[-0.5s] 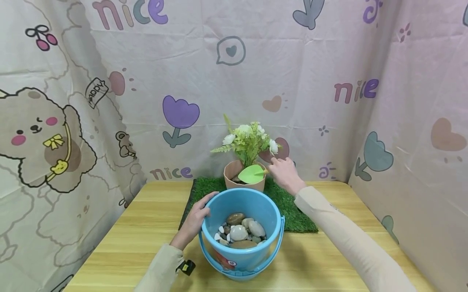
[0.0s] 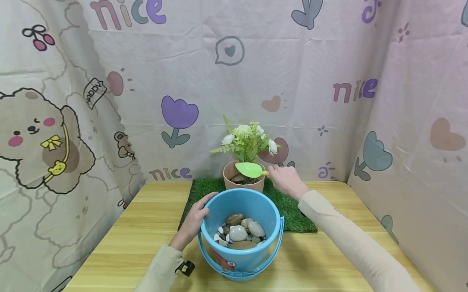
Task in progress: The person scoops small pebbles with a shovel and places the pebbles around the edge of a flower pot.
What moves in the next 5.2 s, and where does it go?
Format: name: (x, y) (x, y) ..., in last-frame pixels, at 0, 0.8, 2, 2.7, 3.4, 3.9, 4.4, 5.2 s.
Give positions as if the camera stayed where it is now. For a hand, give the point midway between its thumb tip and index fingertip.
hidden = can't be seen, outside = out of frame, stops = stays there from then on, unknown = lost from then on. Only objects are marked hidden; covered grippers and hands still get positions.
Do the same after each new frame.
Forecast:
green toy shovel with orange handle: (256, 171) (250, 186) (254, 235) (250, 233) (243, 218) (243, 214) (246, 209) (248, 207)
round whitish pebble: (238, 233) (238, 233) (238, 233) (230, 233) (226, 220) (225, 215) (226, 208) (226, 204)
right hand: (266, 177) (260, 194) (265, 225) (260, 226) (250, 220) (248, 215) (254, 212) (255, 211)

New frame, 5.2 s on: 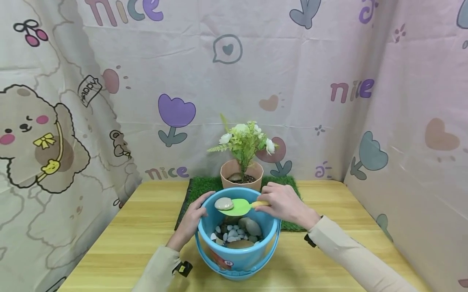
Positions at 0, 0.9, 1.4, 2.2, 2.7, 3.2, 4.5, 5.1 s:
green toy shovel with orange handle: (246, 206) (253, 199) (256, 192) (255, 177) (253, 176) (250, 177) (252, 173) (256, 177)
round whitish pebble: (224, 204) (230, 195) (236, 188) (237, 173) (236, 172) (235, 175) stops
right hand: (253, 210) (260, 204) (264, 196) (261, 182) (258, 180) (255, 180) (258, 178) (265, 182)

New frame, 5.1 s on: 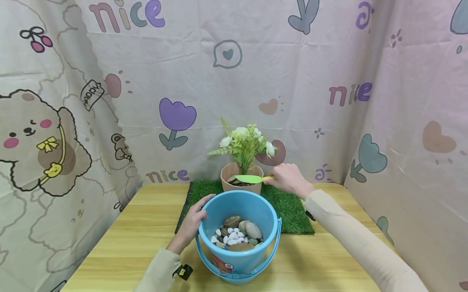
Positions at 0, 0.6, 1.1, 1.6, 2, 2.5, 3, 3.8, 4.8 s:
green toy shovel with orange handle: (256, 179) (255, 181) (256, 186) (253, 197) (251, 213) (254, 222) (257, 233) (259, 224) (259, 226)
oval gray-beige pebble: (253, 230) (253, 230) (253, 230) (253, 230) (253, 230) (253, 230) (251, 227) (253, 219) (253, 222)
right hand: (266, 184) (265, 186) (266, 192) (263, 204) (262, 216) (267, 225) (264, 229) (264, 223) (260, 222)

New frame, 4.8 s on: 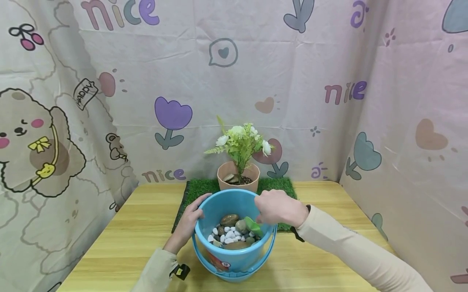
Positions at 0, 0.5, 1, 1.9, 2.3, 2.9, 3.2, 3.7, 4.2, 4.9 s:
green toy shovel with orange handle: (255, 225) (254, 229) (252, 227) (250, 212) (247, 209) (246, 207) (247, 208) (250, 205) (254, 198) (261, 184)
oval gray-beige pebble: (249, 221) (248, 222) (246, 219) (235, 207) (229, 204) (229, 201) (229, 202) (232, 198) (236, 191) (245, 176)
right hand: (256, 221) (252, 221) (252, 218) (258, 217) (254, 214) (254, 214) (254, 214) (258, 211) (263, 205) (270, 191)

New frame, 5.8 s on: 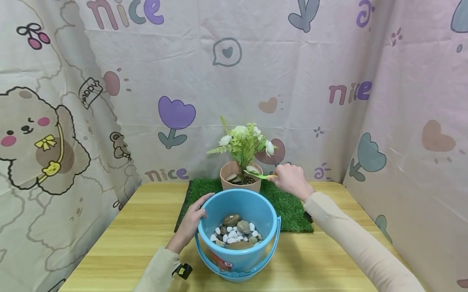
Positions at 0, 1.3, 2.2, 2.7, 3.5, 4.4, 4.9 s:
green toy shovel with orange handle: (263, 177) (257, 186) (251, 207) (251, 215) (255, 232) (254, 223) (253, 214)
small gray-brown pebble: (244, 227) (244, 227) (244, 227) (244, 227) (244, 227) (246, 219) (241, 209)
right hand: (270, 183) (262, 193) (259, 210) (260, 217) (261, 227) (258, 224) (259, 218)

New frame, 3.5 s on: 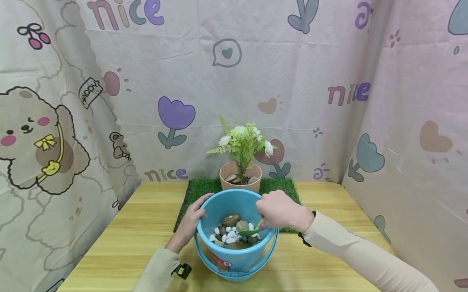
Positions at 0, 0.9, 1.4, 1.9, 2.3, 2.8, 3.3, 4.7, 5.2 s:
green toy shovel with orange handle: (254, 232) (253, 223) (252, 214) (250, 207) (248, 205) (247, 204) (247, 204) (254, 190) (259, 176)
small gray-brown pebble: (243, 225) (245, 219) (240, 209) (232, 204) (229, 201) (227, 199) (228, 200) (234, 184) (243, 171)
right hand: (261, 227) (257, 224) (258, 218) (255, 211) (255, 211) (254, 208) (255, 209) (264, 196) (266, 180)

